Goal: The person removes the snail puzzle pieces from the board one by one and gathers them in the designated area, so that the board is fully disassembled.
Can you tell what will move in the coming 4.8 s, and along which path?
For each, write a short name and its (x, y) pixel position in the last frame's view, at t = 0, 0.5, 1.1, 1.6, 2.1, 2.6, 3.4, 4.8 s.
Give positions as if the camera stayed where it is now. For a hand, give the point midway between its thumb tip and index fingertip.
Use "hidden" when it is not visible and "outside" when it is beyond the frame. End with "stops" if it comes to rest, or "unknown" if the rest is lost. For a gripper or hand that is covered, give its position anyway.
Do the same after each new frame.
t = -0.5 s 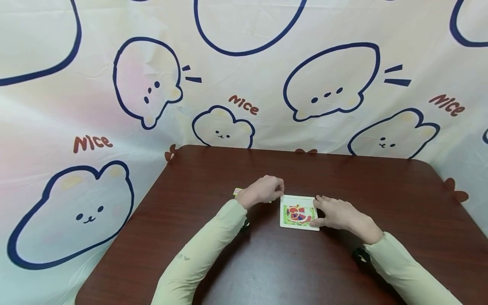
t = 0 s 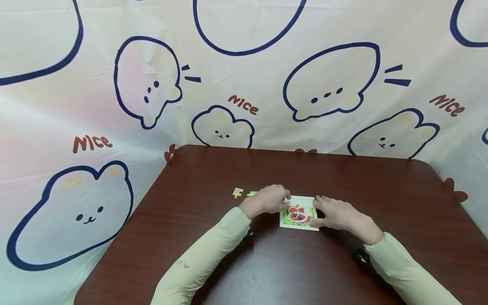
left hand: (285, 203) (286, 208) (286, 213) (287, 214) (287, 213) (288, 211) (288, 211) (285, 208)

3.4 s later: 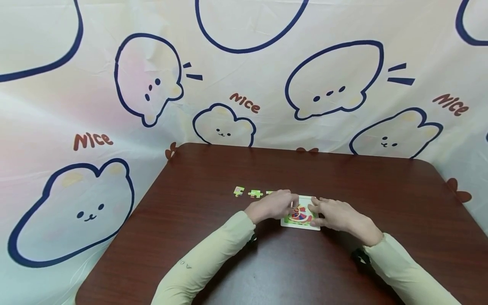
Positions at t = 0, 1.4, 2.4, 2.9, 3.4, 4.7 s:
green and red edge puzzle piece: (293, 209) (291, 206) (243, 203) (231, 206) (228, 208) (235, 205)
left hand: (289, 210) (287, 207) (240, 201) (226, 204) (224, 206) (234, 197)

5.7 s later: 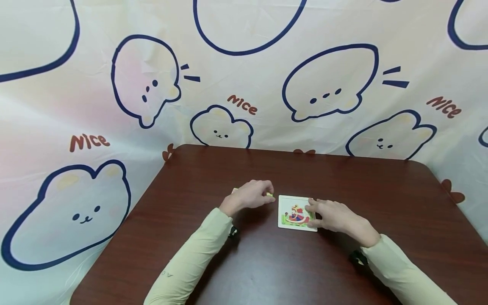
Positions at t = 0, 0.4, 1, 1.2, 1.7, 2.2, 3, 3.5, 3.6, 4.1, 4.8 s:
red and white center puzzle piece: (298, 213) (298, 213) (298, 213) (299, 212) (300, 212) (299, 212) (299, 212) (299, 211) (298, 211) (297, 211) (286, 204)
left hand: (269, 198) (284, 202) (291, 207) (291, 211) (291, 210) (291, 211) (292, 208) (293, 207) (293, 208) (294, 212) (283, 204)

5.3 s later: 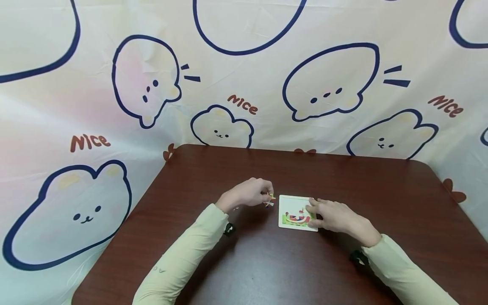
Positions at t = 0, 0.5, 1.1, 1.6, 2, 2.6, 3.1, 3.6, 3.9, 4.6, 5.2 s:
red and white center puzzle piece: (269, 201) (255, 202) (251, 207) stops
left hand: (267, 199) (251, 201) (243, 204) (242, 207) (247, 204) (270, 205) (293, 208) (298, 212) stops

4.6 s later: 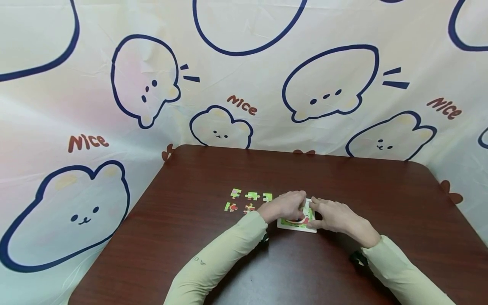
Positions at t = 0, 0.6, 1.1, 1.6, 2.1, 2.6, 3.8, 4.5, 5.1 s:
pale green edge puzzle piece with red tab: (307, 213) (308, 212) (301, 212) (284, 209) (264, 212) (263, 213) hidden hidden hidden
left hand: (298, 211) (299, 210) (296, 209) (278, 207) (258, 211) (257, 212) (279, 213) (281, 220) (281, 220)

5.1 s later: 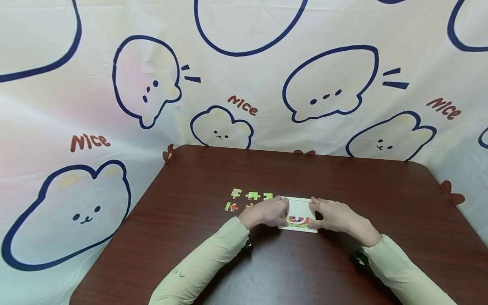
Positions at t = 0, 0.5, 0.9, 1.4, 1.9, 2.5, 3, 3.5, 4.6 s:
green patterned corner puzzle piece: (289, 222) (289, 223) (289, 223) (289, 223) (284, 219) (259, 212) (246, 219) (231, 223) (225, 224)
left hand: (282, 220) (282, 222) (283, 221) (284, 222) (278, 220) (253, 213) (243, 216) (226, 220) (231, 212)

